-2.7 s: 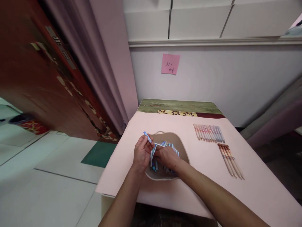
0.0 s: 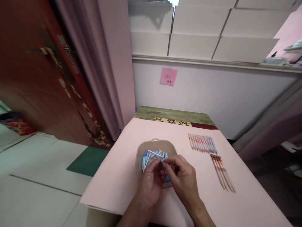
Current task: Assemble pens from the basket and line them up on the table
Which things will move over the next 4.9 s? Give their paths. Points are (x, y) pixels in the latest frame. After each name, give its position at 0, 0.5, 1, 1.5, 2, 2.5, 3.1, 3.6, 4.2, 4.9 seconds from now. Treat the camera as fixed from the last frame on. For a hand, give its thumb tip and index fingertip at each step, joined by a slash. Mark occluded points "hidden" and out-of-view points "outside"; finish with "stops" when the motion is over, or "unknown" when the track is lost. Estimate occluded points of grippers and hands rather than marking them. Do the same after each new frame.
blue pen upper barrel: (161, 160) (148, 155) (143, 154) (147, 156) (141, 154) (136, 155) (131, 155) (133, 154) (142, 157) (146, 154)
left hand: (162, 158)/(161, 160) (149, 155)/(148, 156) (142, 155)/(142, 154) (146, 157)/(148, 156) (139, 154)/(141, 153) (136, 155)/(137, 154) (132, 154)/(132, 153) (133, 154)/(134, 153) (141, 158)/(143, 154) (146, 155)/(148, 154)
right hand: (166, 164)/(166, 165) (179, 155)/(178, 154) (168, 165)/(168, 160) (172, 154)/(170, 154) (171, 153)/(169, 155) (156, 163)/(154, 162) (155, 158)/(154, 158) (156, 154)/(155, 153) (159, 152)/(158, 150) (171, 159)/(171, 158)

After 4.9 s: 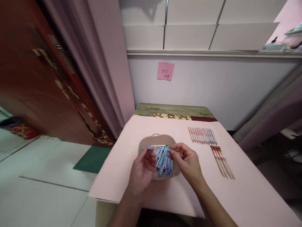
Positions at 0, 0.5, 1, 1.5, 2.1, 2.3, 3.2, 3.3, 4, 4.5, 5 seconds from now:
blue pen upper barrel: (147, 148) (140, 147) (140, 149) (150, 151) (163, 154) (162, 155) (142, 148) (140, 147) (140, 149) (145, 152) (140, 146)
left hand: (147, 149)/(148, 148) (140, 148)/(141, 147) (140, 150)/(141, 149) (150, 152)/(152, 151) (160, 152)/(162, 152) (161, 152)/(162, 153) (140, 150)/(142, 146) (140, 150)/(142, 146) (139, 151)/(141, 148) (143, 153)/(146, 149) (139, 148)/(142, 144)
right hand: (170, 151)/(170, 150) (167, 148)/(166, 148) (157, 147)/(158, 146) (165, 154)/(165, 153) (171, 159)/(167, 158) (170, 159)/(166, 158) (172, 144)/(172, 146) (171, 145)/(171, 147) (156, 146)/(155, 147) (158, 144)/(157, 143) (169, 142)/(167, 142)

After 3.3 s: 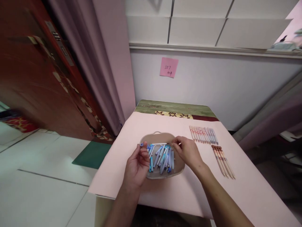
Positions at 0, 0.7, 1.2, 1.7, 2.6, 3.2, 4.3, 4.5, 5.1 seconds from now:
blue pen upper barrel: (142, 145) (141, 147) (146, 150) (141, 143) (147, 148) (156, 148) (144, 144) (138, 144) (138, 147)
left hand: (141, 148)/(144, 143) (140, 149)/(143, 145) (145, 151)/(148, 147) (141, 145)/(144, 142) (145, 148)/(148, 146) (155, 148)/(158, 147) (142, 145)/(144, 144) (137, 146)/(138, 144) (137, 147)/(138, 146)
right hand: (174, 143)/(173, 145) (157, 144)/(156, 145) (159, 142)/(159, 141) (171, 140)/(169, 140) (159, 145)/(158, 147) (166, 149)/(164, 149) (171, 140)/(168, 140) (166, 140)/(165, 142) (165, 139)/(165, 140)

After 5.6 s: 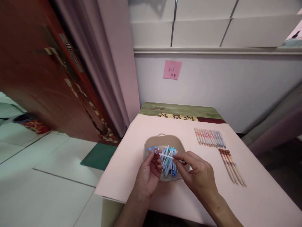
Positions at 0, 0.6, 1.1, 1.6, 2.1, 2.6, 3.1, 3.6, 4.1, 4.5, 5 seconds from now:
blue pen upper barrel: (152, 150) (155, 151) (144, 149) (149, 151) (134, 148) (135, 149) (135, 149) (140, 149) (142, 149) (143, 150) (149, 150)
white pen refill: (171, 158) (173, 159) (184, 154) (166, 160) (152, 150) (152, 151) (153, 151) (159, 153) stops
pale blue pen lower barrel: hidden hidden hidden hidden hidden hidden (177, 157) (181, 159) (180, 159) (177, 160) (170, 158)
left hand: (154, 152)/(157, 150) (161, 154)/(162, 152) (148, 151)/(149, 150) (152, 153)/(153, 149) (135, 149)/(137, 145) (136, 150)/(138, 146) (137, 150)/(139, 146) (142, 151)/(143, 147) (144, 151)/(145, 148) (146, 151)/(147, 148) (152, 152)/(154, 150)
right hand: (177, 161)/(173, 159) (174, 160)/(172, 159) (187, 157)/(185, 156) (167, 158)/(166, 160) (174, 155)/(172, 156) (160, 158)/(160, 160) (176, 158)/(173, 154) (180, 161)/(176, 156) (178, 161)/(175, 157) (175, 162)/(172, 159) (173, 162)/(171, 159)

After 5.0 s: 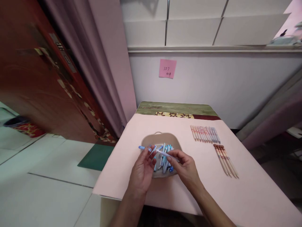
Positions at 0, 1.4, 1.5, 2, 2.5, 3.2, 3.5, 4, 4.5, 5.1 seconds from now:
blue pen upper barrel: (145, 148) (152, 150) (149, 149) (148, 147) (150, 146) (159, 136) (159, 132) (155, 129) (155, 127) (172, 119)
pale blue pen lower barrel: (165, 154) (164, 155) (167, 156) (165, 155) (166, 156) (173, 146) (170, 141) (164, 138) (166, 138) (177, 129)
left hand: (148, 150)/(149, 148) (158, 152)/(157, 150) (155, 151)/(155, 148) (154, 149)/(155, 147) (159, 149)/(160, 149) (165, 139)/(165, 140) (167, 133)/(166, 136) (162, 130)/(163, 134) (163, 129)/(162, 132) (156, 132)/(151, 128)
right hand: (168, 158)/(167, 156) (168, 159)/(168, 154) (168, 161)/(170, 150) (170, 159)/(169, 154) (171, 162)/(171, 159) (178, 150)/(176, 148) (175, 145)/(173, 149) (165, 141)/(164, 144) (163, 141)/(164, 139) (178, 131)/(176, 133)

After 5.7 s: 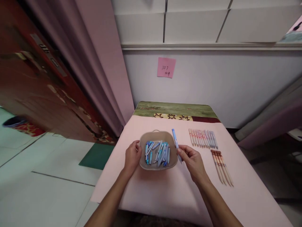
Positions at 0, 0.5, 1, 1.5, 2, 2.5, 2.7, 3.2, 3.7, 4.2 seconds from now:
blue pen upper barrel: (175, 136) (183, 135) (182, 138) (174, 142) (175, 142) (164, 151) (162, 150) (161, 150) (161, 151) (174, 155)
pale blue pen lower barrel: (179, 153) (187, 154) (186, 156) (176, 160) (178, 160) (171, 169) (172, 169) (170, 169) (170, 168) (179, 168)
small blue pen cap: hidden hidden hidden hidden hidden (152, 138) (154, 140) (155, 141) (158, 142) (171, 146)
left hand: (140, 147)/(141, 142) (168, 156)/(171, 153) unknown
right hand: (179, 150)/(175, 149) (187, 149)/(183, 147) (185, 151)/(182, 150) (176, 152)/(174, 153) (178, 153)/(175, 154) (169, 162)/(165, 161) (168, 163)/(165, 163) (167, 163)/(164, 164) (167, 165)/(164, 163) (178, 169)/(179, 170)

